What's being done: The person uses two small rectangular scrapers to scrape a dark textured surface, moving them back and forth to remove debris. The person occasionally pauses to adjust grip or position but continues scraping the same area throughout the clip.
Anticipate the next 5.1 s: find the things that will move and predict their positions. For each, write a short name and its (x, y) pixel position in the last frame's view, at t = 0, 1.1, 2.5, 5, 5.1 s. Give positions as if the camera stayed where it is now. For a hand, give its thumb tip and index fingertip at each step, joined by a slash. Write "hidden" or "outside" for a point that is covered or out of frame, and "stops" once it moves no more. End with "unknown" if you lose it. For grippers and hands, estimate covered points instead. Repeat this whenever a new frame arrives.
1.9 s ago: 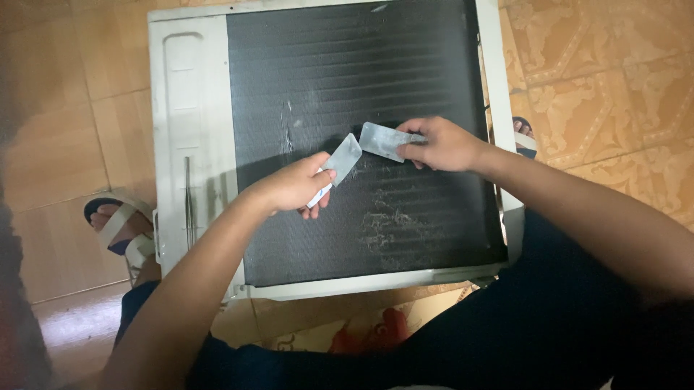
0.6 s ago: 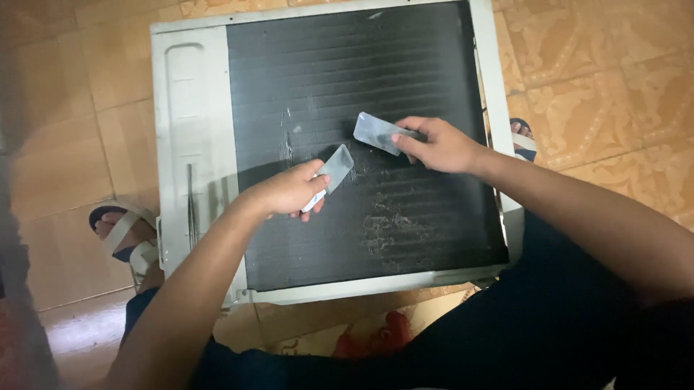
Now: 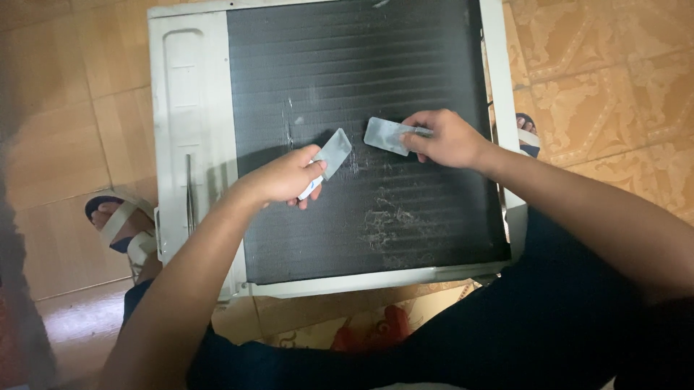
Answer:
gray metal scraper: (391, 136) (379, 138) (379, 140) hidden (185, 330)
right hand: (405, 138)/(403, 132) (390, 142)/(390, 130) (393, 143)/(389, 133) unknown

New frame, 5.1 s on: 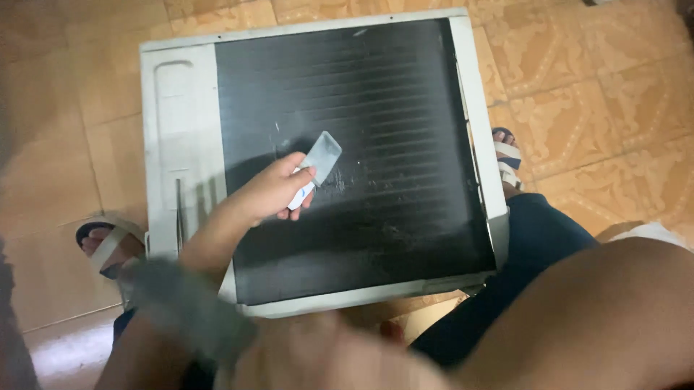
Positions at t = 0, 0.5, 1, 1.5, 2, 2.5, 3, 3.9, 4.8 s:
metal scraper with white handle: (318, 166) (320, 172) (326, 169) (327, 169) (328, 171) (328, 174) (328, 177) (327, 179) (327, 183)
gray metal scraper: (193, 312) (380, 151) (370, 152) (369, 155) (369, 159) (370, 163) (371, 167) (372, 169) (369, 173)
left hand: (311, 171)/(318, 177) (311, 177)/(312, 176) (320, 178)/(313, 168) (319, 177)/(316, 170) (319, 178)/(313, 169) (319, 180)/(312, 170) stops
right hand: (274, 375)/outside (401, 162)/(395, 139) (380, 161)/(385, 143) (378, 167)/(381, 149) (378, 172)/(382, 154) (379, 175)/(382, 156) (380, 179)/(383, 163) (381, 180)/(381, 170) (376, 182)/(379, 172)

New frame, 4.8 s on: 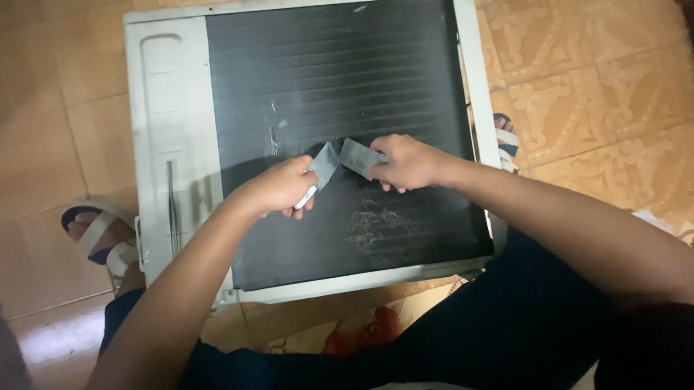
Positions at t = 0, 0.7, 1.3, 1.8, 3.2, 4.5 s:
right hand: (373, 171)/(375, 159) (378, 166)/(376, 155) (375, 165)/(375, 168) (372, 166)/(372, 164) (371, 168)/(375, 174) (374, 159)/(372, 149)

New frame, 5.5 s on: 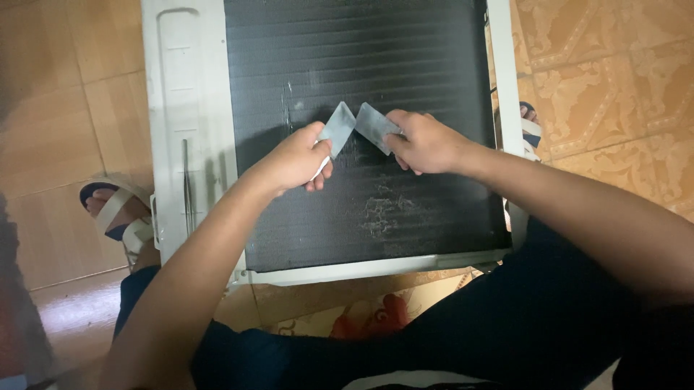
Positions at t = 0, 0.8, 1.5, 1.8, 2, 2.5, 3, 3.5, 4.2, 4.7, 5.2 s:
metal scraper with white handle: (335, 133) (337, 148) (337, 148) (338, 147) (340, 148) (339, 144) (341, 148) (341, 150) (344, 149) (342, 156) (341, 158)
gray metal scraper: (378, 129) (378, 140) (377, 139) (377, 141) (376, 141) (375, 143) (376, 141) (378, 142) (377, 141) (384, 149) (381, 150)
left hand: (327, 144)/(317, 131) (328, 153)/(320, 142) (328, 154)/(319, 142) (328, 155)/(320, 143) (329, 156)/(322, 144) (331, 154)/(322, 143) (330, 155)/(322, 145) (331, 159)/(323, 146) (335, 155)/(329, 144) (328, 161)/(323, 149) (328, 163)/(322, 152)
right hand: (390, 140)/(388, 137) (388, 148)/(388, 145) (388, 147)/(391, 154) (386, 149)/(391, 158) (387, 150)/(390, 159) (386, 153)/(390, 164) (387, 151)/(391, 162) (392, 151)/(394, 150) (387, 150)/(388, 151) (394, 153)/(395, 152) (393, 158)/(394, 157)

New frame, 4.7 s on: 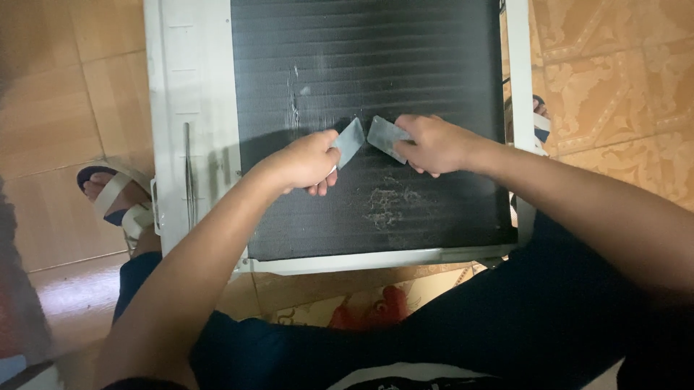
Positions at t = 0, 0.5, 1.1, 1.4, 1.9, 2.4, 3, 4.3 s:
metal scraper with white handle: (346, 146) (345, 148) (350, 151) (330, 124) (342, 145) (343, 148) stops
gray metal scraper: (389, 140) (387, 141) (383, 143) (394, 119) (387, 138) (383, 140) (382, 142) (383, 147)
left hand: (332, 151)/(326, 139) (332, 153)/(326, 142) (342, 155)/(335, 143) (318, 136)/(312, 123) (329, 151)/(322, 137) (332, 154)/(325, 142) (333, 154)/(326, 144) (336, 151)/(328, 140)
right hand: (400, 145)/(401, 143) (399, 149)/(399, 148) (392, 152)/(394, 155) (406, 129)/(404, 127) (399, 138)/(402, 136) (395, 140)/(400, 146) (392, 139)/(398, 145) (389, 147)/(390, 154)

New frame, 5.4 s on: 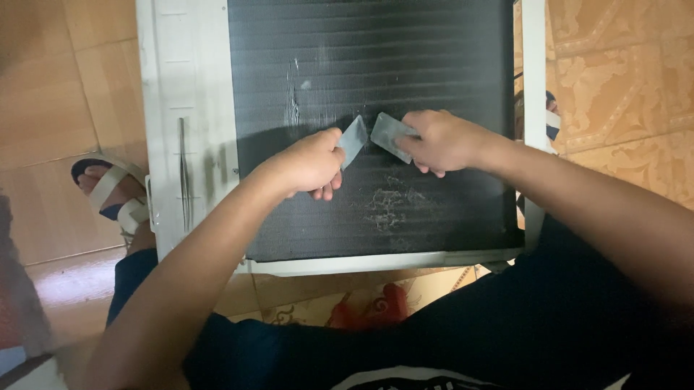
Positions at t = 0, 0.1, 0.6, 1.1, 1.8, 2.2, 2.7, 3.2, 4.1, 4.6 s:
metal scraper with white handle: (350, 145) (351, 146) (350, 145) (350, 144) (355, 139) (270, 70) (268, 86) (280, 88) (302, 80) (321, 112)
gray metal scraper: (396, 138) (393, 140) (391, 136) (388, 140) (387, 130) (430, 82) (460, 64) (460, 66) (410, 108) (411, 118)
left hand: (336, 151)/(331, 137) (337, 152)/(331, 138) (338, 152)/(331, 138) (338, 150)/(330, 135) (343, 145)/(338, 132) (266, 89)/(258, 94) (261, 108)/(245, 75) (264, 124)/(265, 71) (297, 100)/(293, 80) (306, 123)/(310, 102)
right hand: (405, 141)/(411, 152) (403, 143)/(406, 151) (402, 139)/(405, 134) (400, 144)/(402, 150) (398, 136)/(403, 146) (433, 91)/(436, 91) (465, 69)/(468, 64) (480, 80)/(479, 63) (416, 114)/(426, 96) (419, 122)/(427, 117)

